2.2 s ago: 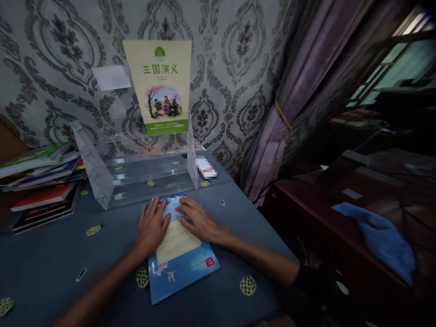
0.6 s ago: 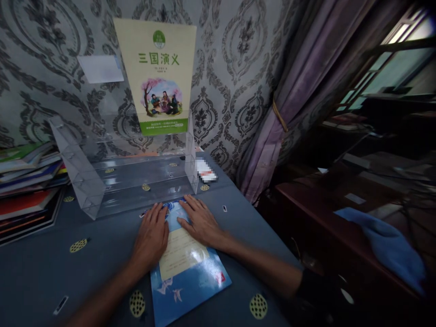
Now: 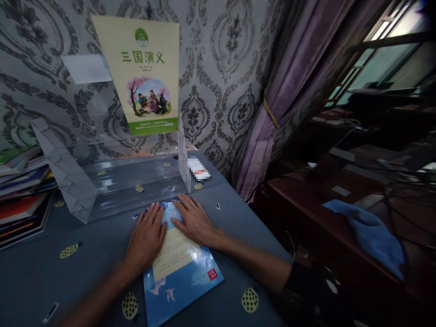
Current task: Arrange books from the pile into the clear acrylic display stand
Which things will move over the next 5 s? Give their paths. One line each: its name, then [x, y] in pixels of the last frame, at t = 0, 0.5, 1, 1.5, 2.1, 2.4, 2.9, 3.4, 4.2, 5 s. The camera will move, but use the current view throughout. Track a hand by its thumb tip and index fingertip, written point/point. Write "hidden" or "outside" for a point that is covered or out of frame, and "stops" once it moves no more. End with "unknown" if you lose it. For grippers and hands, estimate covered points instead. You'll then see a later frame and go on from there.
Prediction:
left hand: [164, 222]/[165, 208] [168, 223]/[172, 206] [178, 221]/[180, 202] [178, 220]/[182, 202] [154, 225]/[154, 209] [166, 219]/[166, 204] [181, 214]/[184, 201] [182, 215]/[186, 204] [183, 219]/[187, 207] [185, 221]/[186, 212]
right hand: [171, 219]/[173, 202] [172, 219]/[173, 202] [173, 213]/[173, 197] [172, 213]/[174, 197] [173, 213]/[175, 200] [173, 211]/[173, 199] [179, 200]/[176, 194] [180, 199]/[176, 197] [179, 200]/[175, 201] [177, 202]/[174, 201]

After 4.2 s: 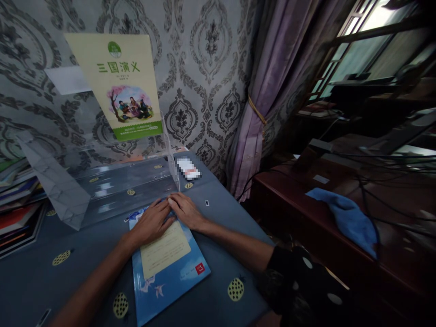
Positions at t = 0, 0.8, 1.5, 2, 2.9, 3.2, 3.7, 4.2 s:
left hand: [174, 218]/[178, 207] [176, 219]/[177, 211] [177, 224]/[180, 212] [179, 230]/[181, 217] [181, 236]/[183, 221] [181, 237]/[183, 223] [185, 244]/[189, 225] [193, 260]/[194, 235]
right hand: [168, 199]/[166, 201] [166, 202]/[164, 202] [168, 204]/[164, 203] [170, 209]/[166, 206] [172, 215]/[168, 209] [173, 216]/[168, 210] [177, 221]/[171, 214] [182, 230]/[175, 222]

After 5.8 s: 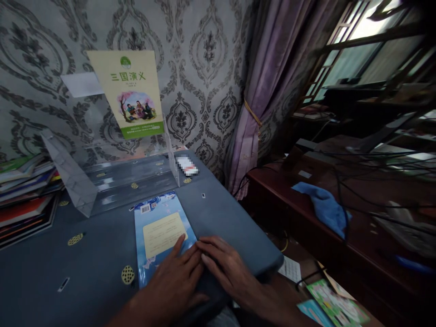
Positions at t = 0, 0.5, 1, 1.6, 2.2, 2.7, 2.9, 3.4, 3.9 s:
left hand: [211, 302]/[213, 260] [192, 292]/[204, 265] [158, 316]/[172, 282] [133, 322]/[147, 296] [133, 322]/[149, 297] [134, 319]/[148, 293] [135, 314]/[145, 292] [140, 302]/[149, 287] [143, 233]/[146, 216]
right hand: [203, 256]/[190, 245] [203, 259]/[190, 247] [202, 263]/[191, 251] [165, 326]/[148, 300] [147, 293]/[132, 272] [139, 240]/[131, 226] [141, 226]/[135, 214] [161, 209]/[159, 198] [171, 203]/[168, 197]

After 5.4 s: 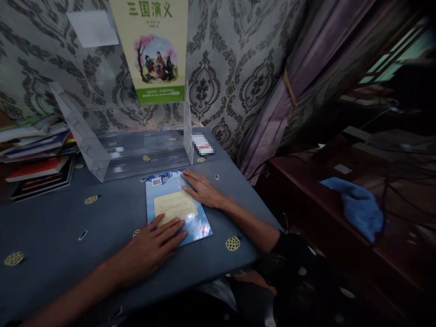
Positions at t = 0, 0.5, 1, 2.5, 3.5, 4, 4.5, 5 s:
blue fairy tale book: [175, 208] [175, 208] [175, 208] [165, 191] [172, 208] stops
left hand: [171, 250]/[187, 234] [167, 271]/[184, 250] [189, 260]/[206, 243] [151, 173]/[152, 162] [143, 220]/[166, 209] [147, 192]/[152, 181] [176, 178]/[184, 172] [177, 176]/[186, 171]
right hand: [182, 187]/[179, 175] [181, 188]/[178, 176] [181, 191]/[179, 178] [190, 191]/[187, 172] [198, 194]/[185, 195] [181, 190]/[175, 182] [182, 190]/[175, 183] [185, 187]/[178, 179]

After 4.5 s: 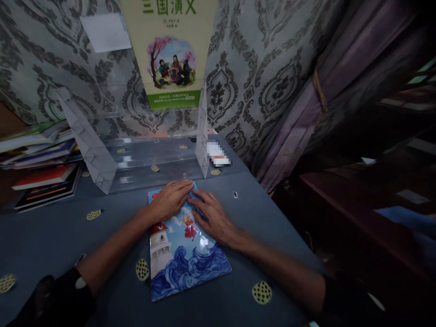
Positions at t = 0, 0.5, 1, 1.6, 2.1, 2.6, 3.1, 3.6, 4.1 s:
left hand: [186, 195]/[195, 187] [187, 192]/[198, 186] [187, 193]/[198, 188] [188, 204]/[203, 199] [192, 224]/[209, 218] [204, 258]/[220, 251] [203, 284]/[224, 271] [159, 324]/[184, 302] outside/[164, 311]
right hand: [193, 211]/[185, 201] [196, 207]/[189, 196] [197, 206]/[189, 198] [203, 215]/[194, 209] [213, 237]/[200, 232] [230, 280]/[213, 271] [238, 299]/[219, 288] [236, 299]/[218, 293] [180, 318]/[160, 305]

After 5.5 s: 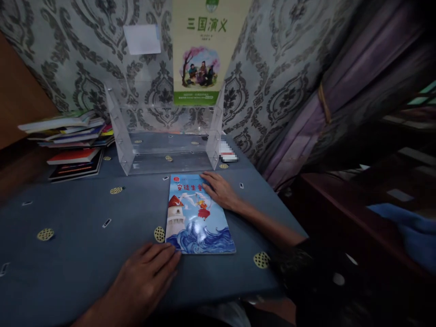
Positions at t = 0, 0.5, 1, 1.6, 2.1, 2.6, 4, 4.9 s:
blue fairy tale book: [196, 212] [202, 222] [193, 206] [187, 200] [189, 198] [187, 201] [191, 204] [189, 205]
left hand: [169, 268]/[183, 255] [188, 270]/[181, 231] [194, 266]/[196, 251] [210, 211]/[207, 197] [210, 207]/[209, 200] [202, 203]/[197, 200] [204, 239]/[205, 222] [201, 242]/[206, 221]
right hand: [202, 184]/[198, 176] [228, 194]/[221, 189] [232, 191]/[222, 188] [232, 190]/[222, 193] [236, 187]/[224, 193] [231, 197]/[223, 208] [203, 194]/[197, 185] [205, 235]/[201, 207]

